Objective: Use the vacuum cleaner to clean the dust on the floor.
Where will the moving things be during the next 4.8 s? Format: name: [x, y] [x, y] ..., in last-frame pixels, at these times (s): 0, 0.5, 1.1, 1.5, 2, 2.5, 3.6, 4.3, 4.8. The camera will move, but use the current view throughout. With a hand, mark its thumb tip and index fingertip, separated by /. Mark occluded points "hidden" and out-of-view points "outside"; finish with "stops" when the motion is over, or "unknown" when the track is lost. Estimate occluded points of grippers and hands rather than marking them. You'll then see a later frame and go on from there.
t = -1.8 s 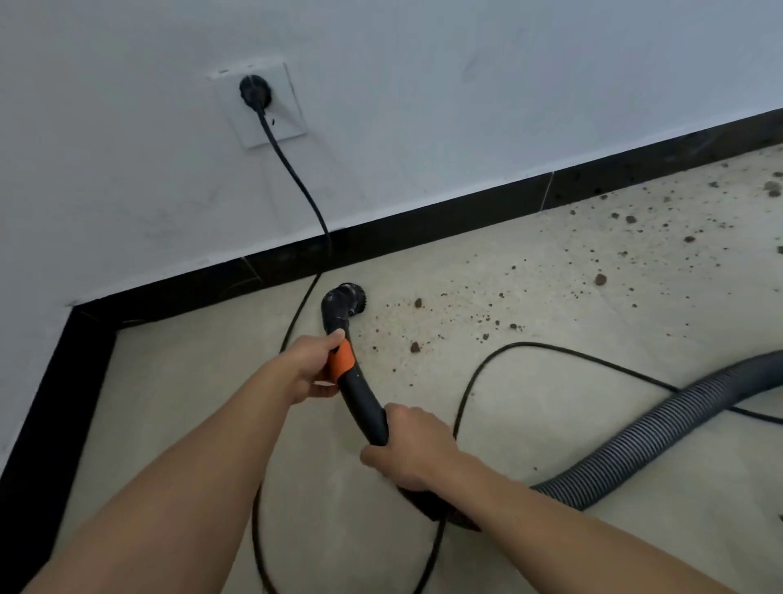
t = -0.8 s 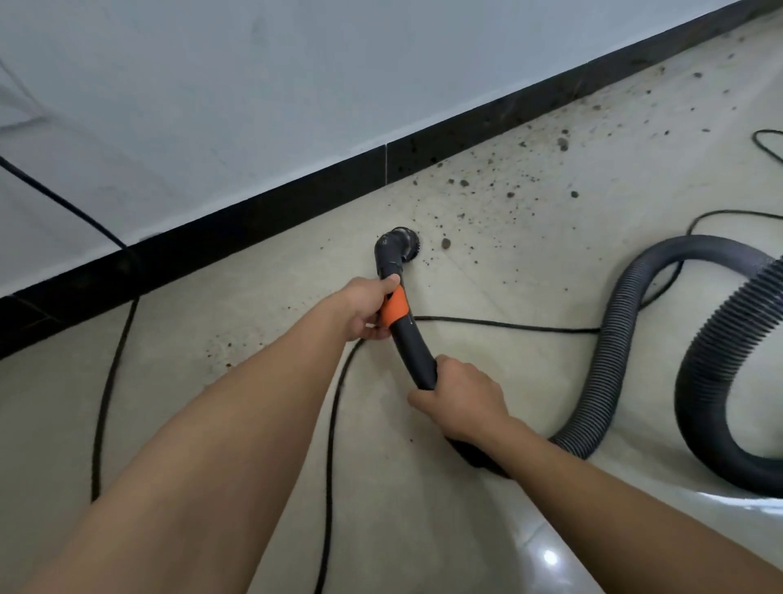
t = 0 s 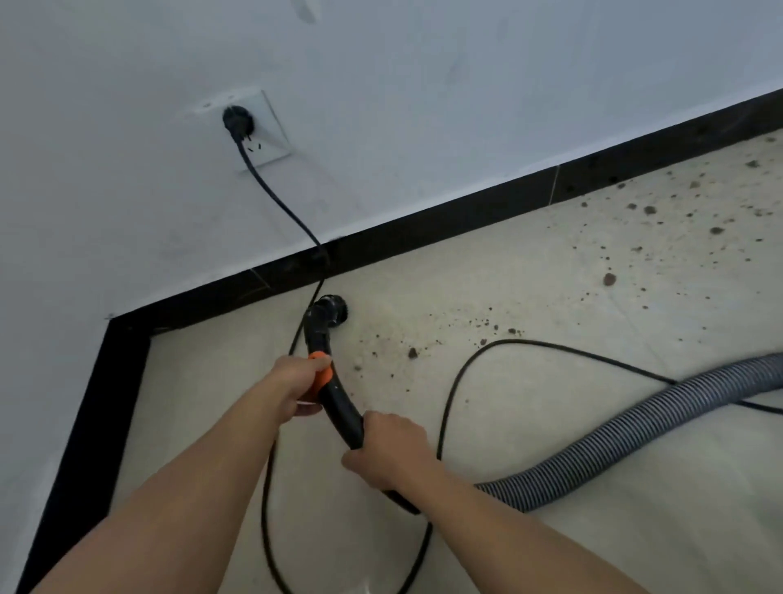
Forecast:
black and orange vacuum wand with ribbed hose: [328, 385] [385, 419] [378, 499] [381, 485] [421, 429] [382, 558] [413, 430] [457, 391] [457, 529]
left hand: [332, 361]/[322, 373] [388, 395]/[378, 404] [349, 455]/[362, 481] [364, 443]/[368, 456] [415, 397]/[414, 408] [379, 508]/[379, 558] [409, 390]/[406, 407] [326, 460]/[307, 429] [329, 461]/[310, 431]
right hand: [347, 454]/[361, 434] [416, 498]/[430, 477] [438, 550]/[444, 518] [427, 559]/[438, 540] [451, 497]/[468, 477] outside [434, 511]/[451, 499] [479, 456]/[499, 445] [510, 584]/[521, 575]

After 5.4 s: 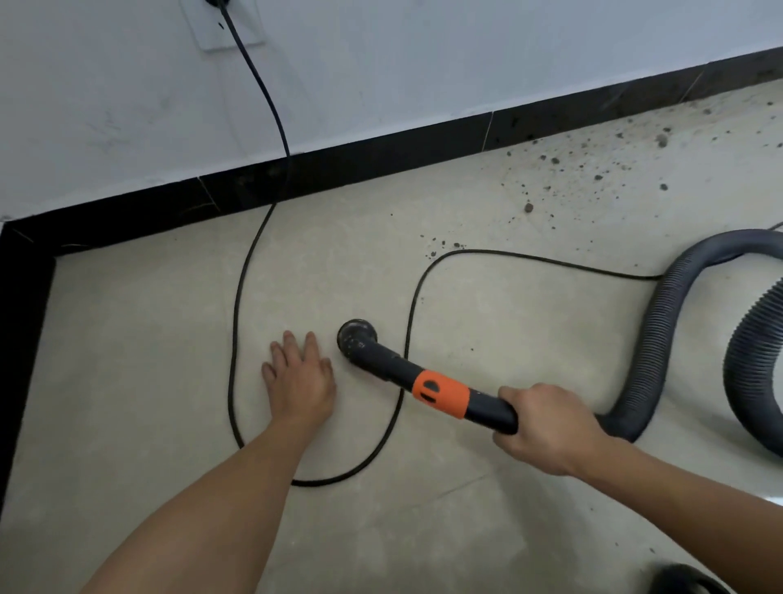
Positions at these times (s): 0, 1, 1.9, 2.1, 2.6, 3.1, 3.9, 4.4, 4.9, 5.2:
black and orange vacuum wand with ribbed hose: [449, 397] [466, 269] [392, 197] [439, 247] [582, 473] [565, 423] [487, 363] [579, 255] [615, 273] [559, 330]
black power cord: [410, 321] [410, 321] [410, 321] [410, 321] [410, 321] [410, 321] [410, 321] [432, 333] [354, 375] [427, 321]
left hand: [324, 357]/[307, 333] [356, 352]/[334, 322] [357, 352]/[335, 326] [357, 352]/[334, 319] [376, 354]/[352, 330] [385, 361]/[360, 336] [381, 365]/[364, 337] [443, 366]/[430, 355] [313, 377]/[324, 371] [422, 353]/[424, 324]
right hand: [496, 424]/[504, 412] [486, 316]/[496, 312] [440, 223]/[444, 214] [484, 283]/[489, 275] [638, 515]/[644, 484] [618, 462]/[632, 457] [540, 392]/[544, 381] [590, 310]/[601, 305] [621, 327]/[633, 323] [589, 380]/[600, 370]

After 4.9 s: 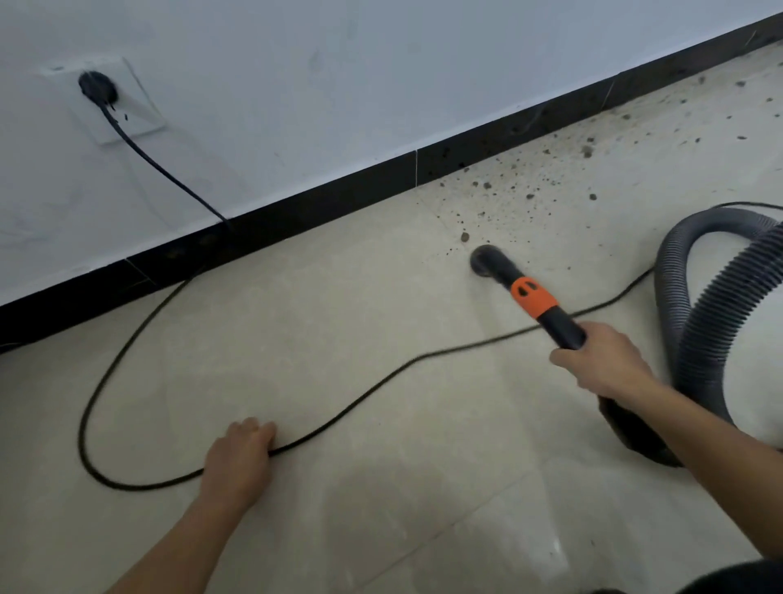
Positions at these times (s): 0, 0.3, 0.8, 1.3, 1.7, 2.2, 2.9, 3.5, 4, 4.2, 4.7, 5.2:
black and orange vacuum wand with ribbed hose: [538, 301] [493, 368] [567, 344] [485, 310] [477, 282] [487, 294] [462, 217] [446, 221] [419, 254] [446, 241] [517, 302] [475, 259]
black power cord: [306, 437] [375, 369] [443, 353] [406, 342] stops
left hand: [254, 452]/[268, 442] [365, 409]/[366, 375] [452, 370]/[428, 337] [397, 309]/[380, 293] [378, 261]/[361, 240] [373, 264]/[362, 242] [373, 263]/[361, 247] [372, 266]/[360, 249] [371, 260]/[359, 243] [372, 261]/[359, 242] [417, 247]/[389, 232] [417, 245]/[392, 227]
right hand: [552, 356]/[564, 350] [528, 416]/[537, 404] [590, 393]/[607, 387] [504, 339]/[524, 330] [503, 313]/[514, 300] [496, 324]/[506, 322] [466, 248]/[474, 244] [459, 246]/[466, 241] [436, 279]/[444, 272] [457, 273]/[463, 269] [514, 335]/[526, 335] [485, 285]/[495, 281]

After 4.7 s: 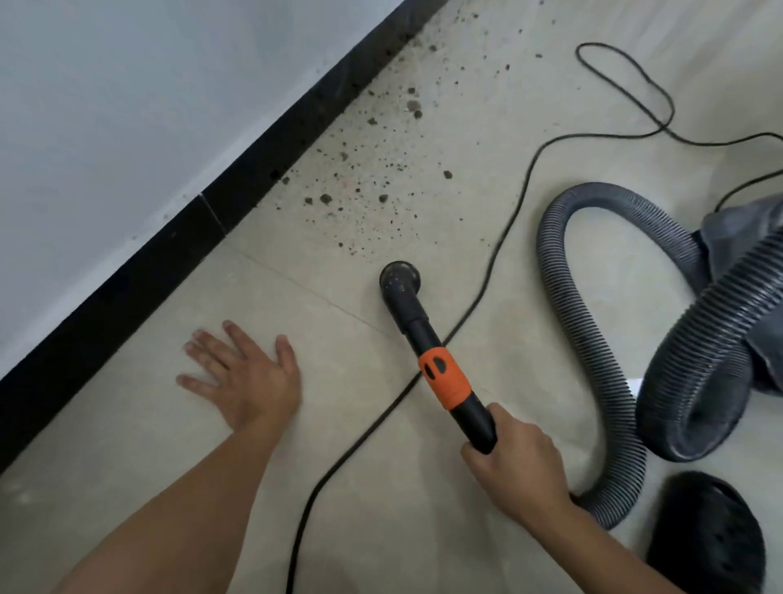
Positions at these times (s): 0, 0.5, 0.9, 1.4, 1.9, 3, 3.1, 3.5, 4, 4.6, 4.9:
black and orange vacuum wand with ribbed hose: [449, 385] [375, 350] [348, 307] [319, 275] [352, 202] [519, 333] [478, 357] [444, 336] [419, 302] [390, 291] [431, 218]
left hand: [278, 341]/[223, 330] [277, 337]/[225, 322] [275, 338]/[227, 324] [276, 338]/[228, 325] [276, 338]/[229, 325] [302, 328]/[251, 319] stops
right hand: [469, 437]/[483, 433] [406, 387]/[416, 375] [380, 347]/[390, 336] [356, 312]/[364, 300] [375, 253]/[383, 243] [516, 391]/[530, 389] [489, 409]/[505, 402] [461, 380]/[471, 370] [440, 342]/[452, 331] [415, 331]/[427, 322] [439, 269]/[449, 264]

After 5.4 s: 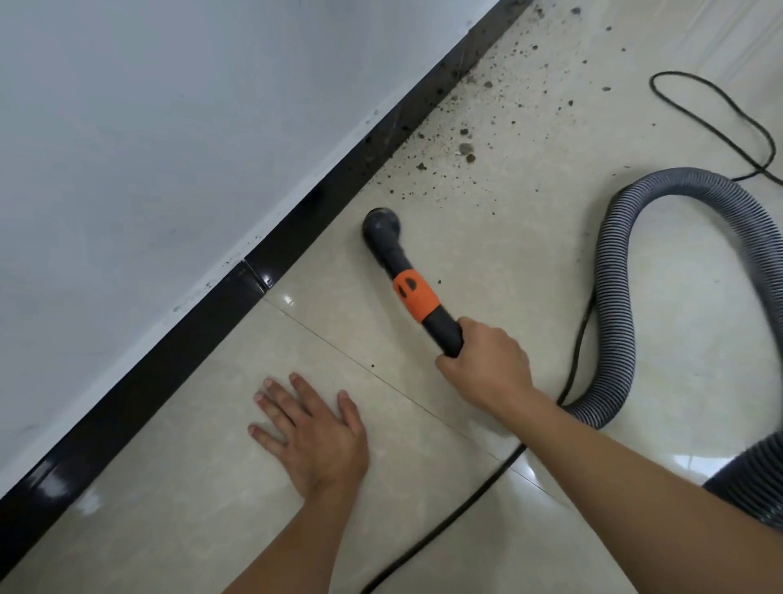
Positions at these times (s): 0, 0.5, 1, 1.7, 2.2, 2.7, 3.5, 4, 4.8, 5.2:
black and orange vacuum wand with ribbed hose: [420, 300] [419, 231] [375, 344] [486, 368] [415, 572] [560, 493] [493, 266] [440, 278] [470, 159] [486, 117]
left hand: [339, 398]/[289, 383] [338, 396]/[288, 381] [338, 396]/[288, 378] [338, 397]/[287, 380] [271, 485]/[249, 444] [326, 451]/[300, 410] [384, 317]/[337, 303] [386, 296]/[345, 279] [384, 245]/[350, 241] [383, 244]/[349, 238]
right hand: [446, 353]/[453, 343] [441, 280]/[448, 270] [410, 392]/[418, 377] [508, 433]/[516, 423] outside [573, 583]/[591, 582] [501, 312]/[519, 310] [464, 318]/[476, 310] [487, 197]/[495, 190] [493, 162]/[502, 154]

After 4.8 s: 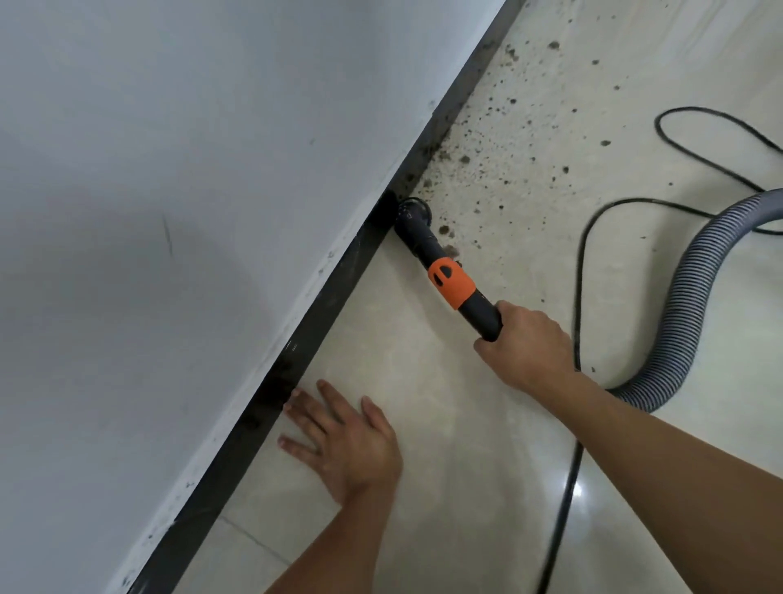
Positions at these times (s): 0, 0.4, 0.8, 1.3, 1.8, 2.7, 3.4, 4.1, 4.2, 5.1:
black and orange vacuum wand with ribbed hose: [455, 288] [467, 226] [412, 409] [479, 396] [481, 298] [493, 448] [471, 462] [548, 407] [548, 422] [480, 353]
left hand: [364, 406]/[324, 394] [363, 404]/[322, 392] [361, 406]/[318, 390] [362, 404]/[321, 391] [363, 404]/[322, 391] [364, 406]/[322, 392] [375, 401]/[330, 382] [376, 403]/[337, 382] stops
right hand: [484, 337]/[492, 326] [484, 280]/[494, 267] [446, 464]/[461, 451] [503, 451]/[518, 446] [500, 355]/[510, 345] [517, 508]/[537, 504] [491, 530]/[510, 522] [552, 475]/[571, 473] [547, 491]/[567, 489] [494, 413]/[508, 405]

